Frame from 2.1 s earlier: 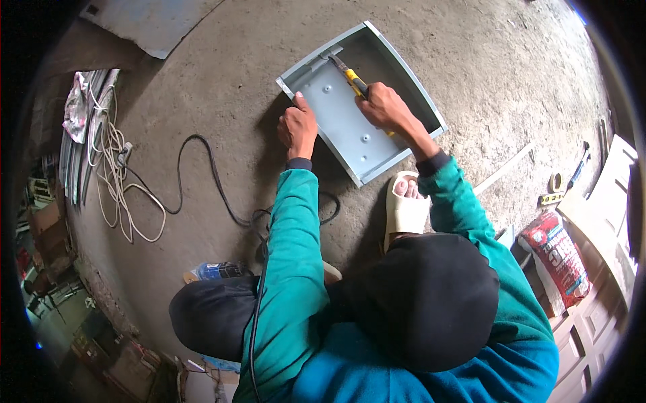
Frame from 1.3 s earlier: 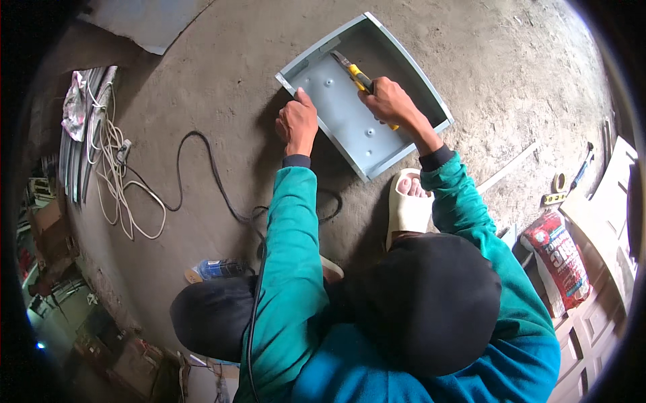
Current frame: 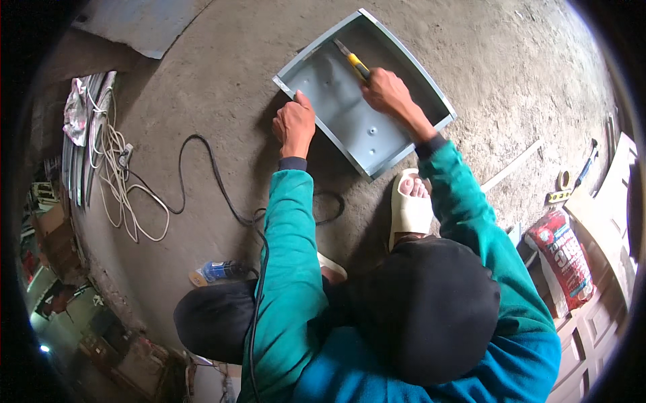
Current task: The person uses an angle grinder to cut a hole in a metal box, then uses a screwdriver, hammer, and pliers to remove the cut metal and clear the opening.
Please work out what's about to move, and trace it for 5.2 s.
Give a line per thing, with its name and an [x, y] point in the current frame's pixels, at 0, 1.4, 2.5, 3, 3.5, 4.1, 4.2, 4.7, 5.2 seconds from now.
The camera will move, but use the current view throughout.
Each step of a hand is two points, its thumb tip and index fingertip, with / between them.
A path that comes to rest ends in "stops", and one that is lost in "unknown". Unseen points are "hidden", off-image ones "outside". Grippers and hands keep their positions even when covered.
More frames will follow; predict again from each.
gray metal box: [363, 96] [364, 87] [369, 83] [373, 103] [375, 62] [354, 64] [355, 63] [345, 66] [352, 63]
yellow-handled pliers: [357, 65] [342, 59] [520, 105] [521, 86] [517, 39] outside outside outside [466, 29]
cut gray metal strip: hidden hidden [370, 22] [376, 56] [396, 48] [378, 50] [380, 50] [391, 54] [384, 72]
left hand: [300, 92]/[298, 114] [300, 89]/[295, 110] [286, 73]/[273, 47] [299, 101]/[287, 58] [298, 90]/[266, 36] [305, 97]/[270, 47] [305, 96]/[267, 46] [306, 90]/[268, 44] [312, 89]/[270, 45]
right hand: [362, 85]/[373, 88] [344, 79]/[356, 88] [508, 134]/[504, 125] [548, 124]/[528, 91] [565, 70]/[531, 53] outside outside outside [519, 16]/outside

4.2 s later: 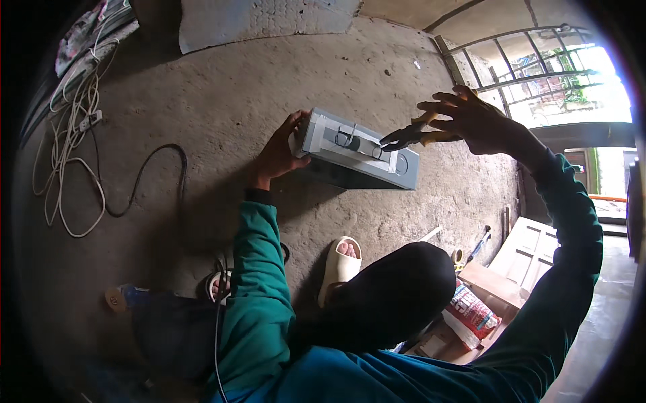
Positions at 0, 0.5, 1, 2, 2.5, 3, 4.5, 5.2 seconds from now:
gray metal box: [355, 151] [352, 151] [355, 151] [356, 147] [360, 153] [363, 158] [363, 163] [358, 142]
yellow-handled pliers: [424, 133] [427, 135] [429, 153] [444, 149] [446, 183] [437, 192] [430, 189] [442, 140]
cut gray metal strip: [368, 148] [375, 153] [372, 163] [377, 150] [386, 153] [387, 161] [388, 170] [377, 147]
left hand: [309, 159]/[308, 112] [313, 155]/[311, 112] [316, 156]/[310, 112] [317, 156]/[301, 118] [335, 180]/[308, 144] [348, 194]/[322, 157] [350, 196]/[325, 165] [325, 168]/[311, 127]
right hand: [461, 130]/[428, 123] [462, 130]/[441, 124] [457, 151]/[455, 142] [484, 162]/[475, 131] [450, 208]/[450, 216] [447, 221]/[441, 212] [442, 217]/[441, 209] [477, 145]/[467, 129]

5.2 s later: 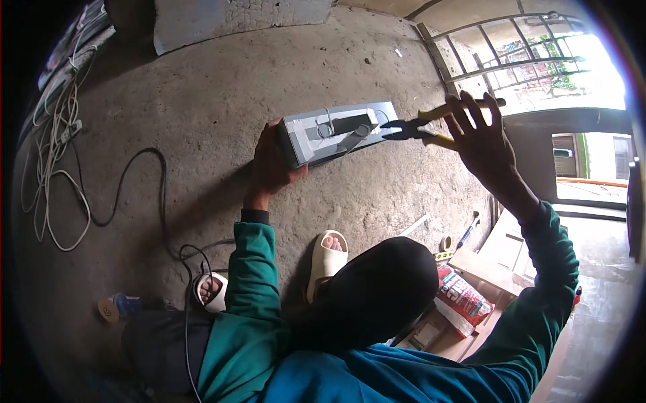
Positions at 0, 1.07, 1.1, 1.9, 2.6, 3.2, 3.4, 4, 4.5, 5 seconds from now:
yellow-handled pliers: [424, 128] [410, 107] [410, 108] [420, 135] [411, 105] [415, 128] [413, 149] [398, 131] [398, 130] [406, 135]
cut gray metal strip: [356, 138] [355, 104] [355, 104] [365, 94] [362, 94] [379, 95] [391, 109] [361, 97] [370, 95] [398, 97]
left hand: [304, 163]/[287, 121] [307, 157]/[287, 115] [307, 157]/[288, 115] [310, 155]/[290, 114] [309, 156]/[288, 114] [311, 154]/[289, 115] [311, 155]/[290, 116] [315, 157]/[301, 125] [304, 157]/[290, 130] [306, 156]/[284, 120]
right hand: [461, 133]/[451, 116] [450, 103]/[444, 87] [449, 105]/[445, 88] [442, 154]/[449, 149] [457, 119]/[453, 109] [439, 147]/[449, 147] [418, 169]/[431, 183] [419, 161]/[422, 154] [420, 156]/[424, 155] [402, 156]/[406, 169]

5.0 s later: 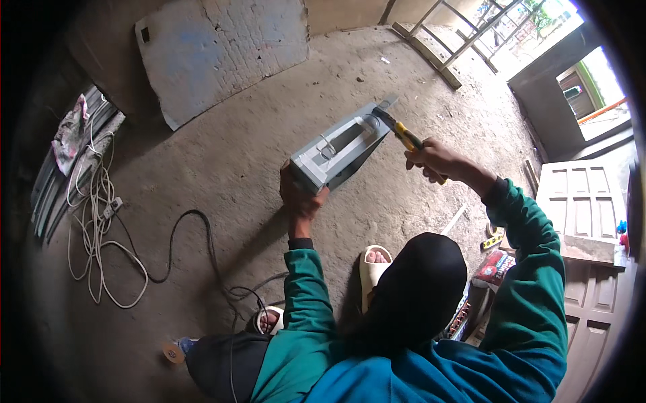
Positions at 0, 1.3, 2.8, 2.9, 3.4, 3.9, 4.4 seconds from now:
yellow-handled pliers: [406, 136] [375, 221] [376, 201] [376, 201] [375, 222] [378, 223] [436, 148]
cut gray metal strip: [387, 105] [378, 195] stops
left hand: [324, 185]/[295, 159] [308, 178]/[283, 157] [310, 174]/[286, 155] [312, 174]/[286, 154] [310, 178]/[287, 158] [285, 163]/[278, 141] [287, 163]/[283, 141]
right hand: [407, 157]/[417, 168] [382, 235]/[378, 228] [350, 148]/[353, 143] [367, 175]/[368, 170] [387, 240]/[389, 226] [388, 242]/[389, 234] [450, 181]/[437, 170]

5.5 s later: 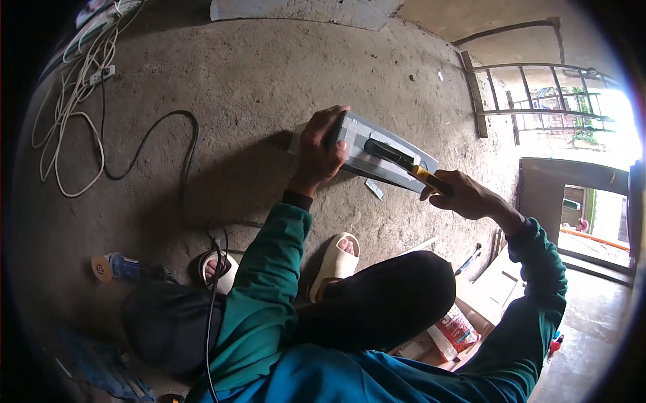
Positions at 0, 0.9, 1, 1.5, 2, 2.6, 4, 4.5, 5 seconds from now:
gray metal box: [373, 153] [384, 142] [381, 144] [378, 140] [381, 146] [400, 157] [413, 149] [415, 149] [405, 144]
yellow-handled pliers: [418, 172] [402, 165] [407, 171] [426, 167] [439, 158] [448, 181] [423, 178] [438, 175] [457, 193]
left hand: [347, 140]/[345, 109] [343, 133]/[336, 106] [345, 130]/[335, 103] [362, 130]/[343, 99] [398, 162]/[358, 114] [404, 183]/[390, 126] [395, 186]/[372, 121] [395, 184]/[382, 123] [386, 175]/[376, 103]
right hand: [431, 201]/[426, 194] [416, 210]/[416, 201] [418, 209]/[417, 197] [440, 196]/[437, 170] [471, 191]/[463, 164] [464, 209]/[470, 202] [438, 205]/[442, 205] [452, 211]/[456, 181] [456, 214]/[460, 195]

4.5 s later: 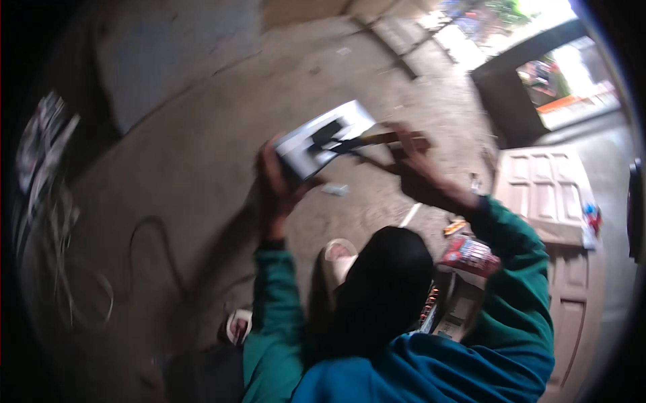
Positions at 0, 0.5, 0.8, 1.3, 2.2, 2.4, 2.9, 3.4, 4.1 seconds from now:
gray metal box: [323, 141] [309, 143] [284, 148] [252, 161] [232, 153] [245, 166] [244, 164] [240, 167] [244, 165]
yellow-handled pliers: [363, 147] [394, 151] [393, 123] [334, 137] [334, 145] [335, 148] [326, 185] [316, 189] [304, 178]
left hand: [325, 182]/[280, 140] [312, 180]/[264, 127] [264, 161]/[229, 112] [196, 151]/[212, 111] [215, 146]/[217, 165] [227, 149]/[217, 168] [232, 153]/[209, 174] [224, 154]/[199, 175] [234, 149]/[206, 171]
right hand: [400, 170]/[386, 141] [406, 170]/[398, 150] [391, 148]/[389, 135] [337, 164]/[325, 161] [342, 167]/[329, 160] [357, 165]/[332, 161] [363, 197]/[329, 197] [344, 201]/[311, 199] [326, 205]/[318, 203]

